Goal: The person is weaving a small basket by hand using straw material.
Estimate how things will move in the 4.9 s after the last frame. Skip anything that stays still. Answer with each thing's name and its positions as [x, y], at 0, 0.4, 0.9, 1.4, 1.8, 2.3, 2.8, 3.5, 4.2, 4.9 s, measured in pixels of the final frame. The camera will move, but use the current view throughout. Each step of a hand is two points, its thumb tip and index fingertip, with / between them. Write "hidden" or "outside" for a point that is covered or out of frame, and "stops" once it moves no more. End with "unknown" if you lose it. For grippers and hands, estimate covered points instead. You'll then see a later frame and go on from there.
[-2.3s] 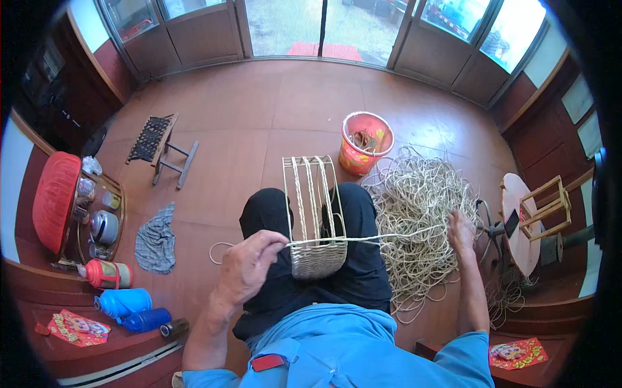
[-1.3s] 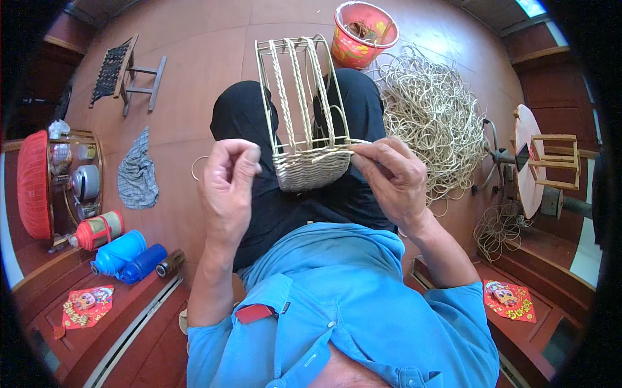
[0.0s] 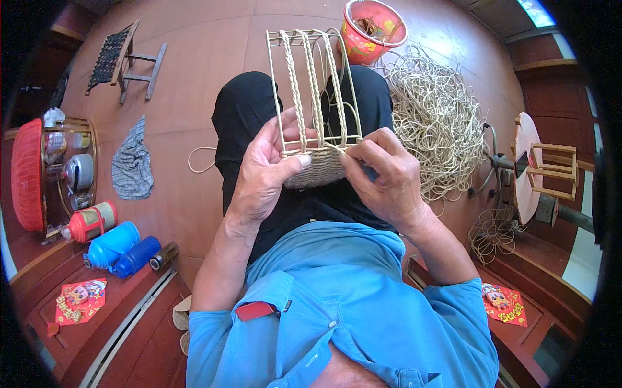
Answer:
long straw weaving strand: [340, 148] [329, 148] [315, 149] [298, 165] [321, 144] [286, 175] [324, 140] [297, 147] [371, 143] [360, 152]
left hand: [308, 160]/[300, 112] [306, 159]/[289, 109] [309, 159]/[297, 109] [297, 172]/[291, 143] [305, 164]/[297, 144] [271, 179]/[268, 172] [254, 147]/[257, 141] [276, 147]/[283, 139] [256, 158]/[261, 147] [238, 151]/[241, 151]
right hand: [348, 158]/[355, 158] [334, 153]/[339, 145] [328, 151]/[329, 144] [306, 170]/[308, 160] [346, 134]/[343, 123] [294, 180]/[287, 161] [347, 146]/[352, 144] [311, 150]/[317, 143] [397, 130]/[397, 120] [369, 133]/[349, 124]

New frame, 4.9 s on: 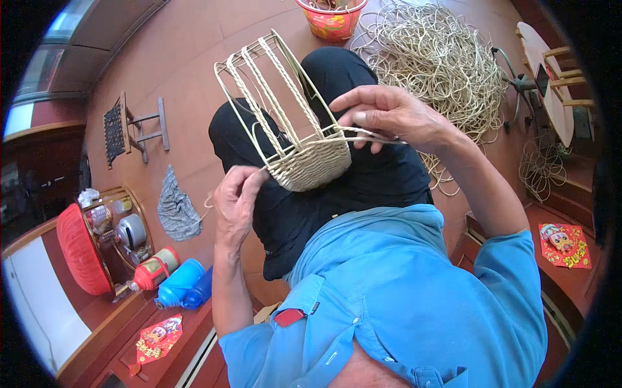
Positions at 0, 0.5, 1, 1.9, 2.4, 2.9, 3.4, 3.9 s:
long straw weaving strand: [362, 133] [378, 137] [205, 204] [247, 176] [274, 165] [274, 166] [270, 166] [254, 159]
left hand: [250, 173]/[255, 171] [186, 192]/[184, 177] [148, 241]/[147, 245] [209, 192]/[202, 182] [268, 169]/[271, 174] [267, 170]/[269, 174] [264, 173]/[263, 176] [233, 182]/[229, 177]
right hand: [356, 113]/[338, 110] [354, 124]/[329, 103] [348, 125]/[320, 101] [348, 137]/[331, 100] [351, 142]/[347, 111] [344, 143]/[333, 135] [333, 146]/[325, 140] [295, 154]/[297, 150]

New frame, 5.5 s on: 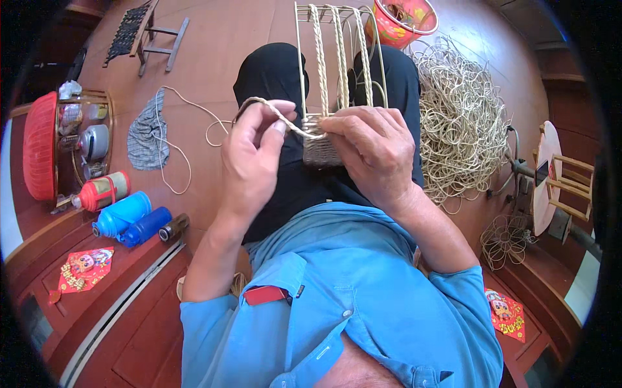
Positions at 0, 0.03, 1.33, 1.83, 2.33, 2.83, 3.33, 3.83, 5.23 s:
partly woven straw basket: [338, 85] [338, 85] [342, 77] [334, 75] [333, 83] [340, 80] [328, 85] [320, 85] [348, 79]
long straw weaving strand: [288, 123] [287, 123] [282, 122] [254, 112] [180, 149] [177, 178] [185, 183] [260, 81] [293, 68]
left hand: [282, 120]/[290, 108] [286, 118]/[291, 104] [302, 124]/[300, 101] [202, 112]/[206, 98] [59, 197]/[60, 202] [51, 275]/[54, 276] [46, 262]/[47, 259] [313, 128]/[304, 103] [271, 122]/[279, 113]
right hand: [334, 134]/[331, 127] [333, 134]/[331, 127] [324, 133]/[327, 125] [326, 122]/[330, 114] [300, 150]/[283, 134] [281, 151]/[262, 139] [275, 143]/[271, 139] [305, 102]/[310, 96] [331, 94]/[329, 98]

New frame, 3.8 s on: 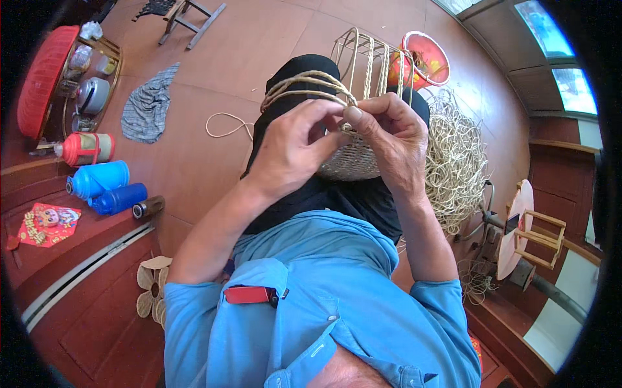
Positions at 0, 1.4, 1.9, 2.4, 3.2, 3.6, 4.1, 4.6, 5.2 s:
partly woven straw basket: [367, 102] [390, 104] [390, 104] [390, 104] [385, 114] [381, 115] [387, 115] [392, 113] [393, 116]
long straw weaving strand: [309, 81] [343, 81] [311, 80] [355, 79] [329, 71] [330, 75] [333, 79] [336, 82] [337, 84]
left hand: [339, 137]/[338, 114] [299, 122]/[305, 117] [154, 139]/[152, 137] [341, 121]/[333, 121] [344, 122]/[341, 119] [344, 118]/[344, 125] [346, 130]/[347, 133] [339, 136]/[338, 130] [334, 137]/[342, 131]
right hand: [348, 112]/[349, 109] [367, 113]/[362, 116] [366, 113]/[362, 117] [382, 112]/[383, 116] [350, 85]/[354, 81] [365, 105]/[356, 77] [369, 132]/[369, 112] [369, 140]/[373, 129] [374, 141]/[375, 136]

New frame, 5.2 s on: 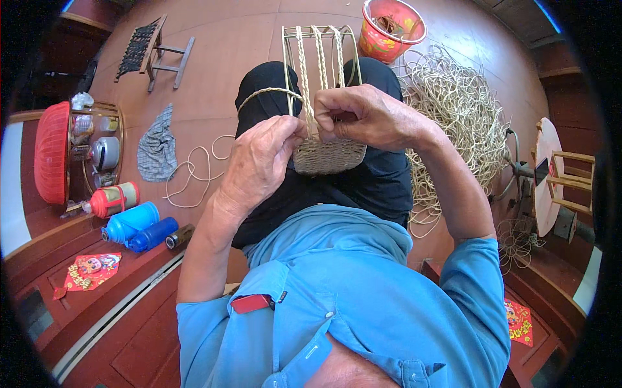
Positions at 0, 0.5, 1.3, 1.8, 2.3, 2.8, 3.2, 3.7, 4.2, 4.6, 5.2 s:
long straw weaving strand: [277, 89] [283, 88] [288, 94] [374, 98] [385, 91] [337, 94] [340, 94] [344, 94] [348, 130] [344, 136] [347, 141]
left hand: [296, 139]/[300, 131] [284, 144]/[289, 134] [291, 142]/[291, 132] [319, 131]/[326, 122] [337, 112]/[332, 110] [337, 122]/[336, 115] [337, 121]/[334, 116] [335, 126]/[330, 119] [336, 134]/[330, 123] [336, 138]/[329, 125] [329, 144]/[329, 136]
right hand: [333, 130]/[333, 124] [331, 128]/[342, 119] [335, 123]/[352, 125] [424, 101]/[434, 103] [394, 107]/[398, 99] [352, 98]/[342, 52] [360, 113]/[337, 65] [361, 119]/[354, 95] [367, 145]/[377, 140] [364, 150]/[374, 146] [369, 159]/[377, 150]

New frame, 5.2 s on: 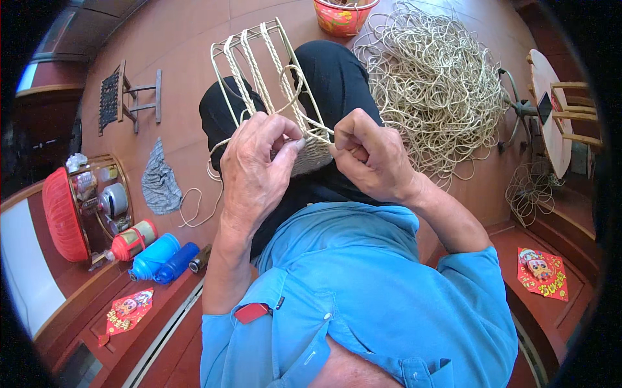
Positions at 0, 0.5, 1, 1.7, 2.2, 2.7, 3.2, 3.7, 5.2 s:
long straw weaving strand: [319, 135] [317, 139] [325, 101] [396, 78] [358, 86] [412, 88] [325, 88] [386, 122] [368, 108]
left hand: [295, 147]/[290, 140] [292, 150]/[294, 145] [282, 145]/[285, 139] [206, 138]/[216, 127] [223, 133]/[231, 127] [225, 140]/[227, 132] [230, 136]/[231, 130] [230, 138]/[239, 135] [249, 154]/[265, 160]
right hand: [340, 150]/[343, 141] [336, 167]/[337, 162] [349, 122]/[357, 117] [470, 89]/[480, 64] [413, 66]/[414, 49] [517, 105]/[519, 104] [344, 88]/[341, 84] [543, 121]/[544, 123] [332, 136]/[325, 141]

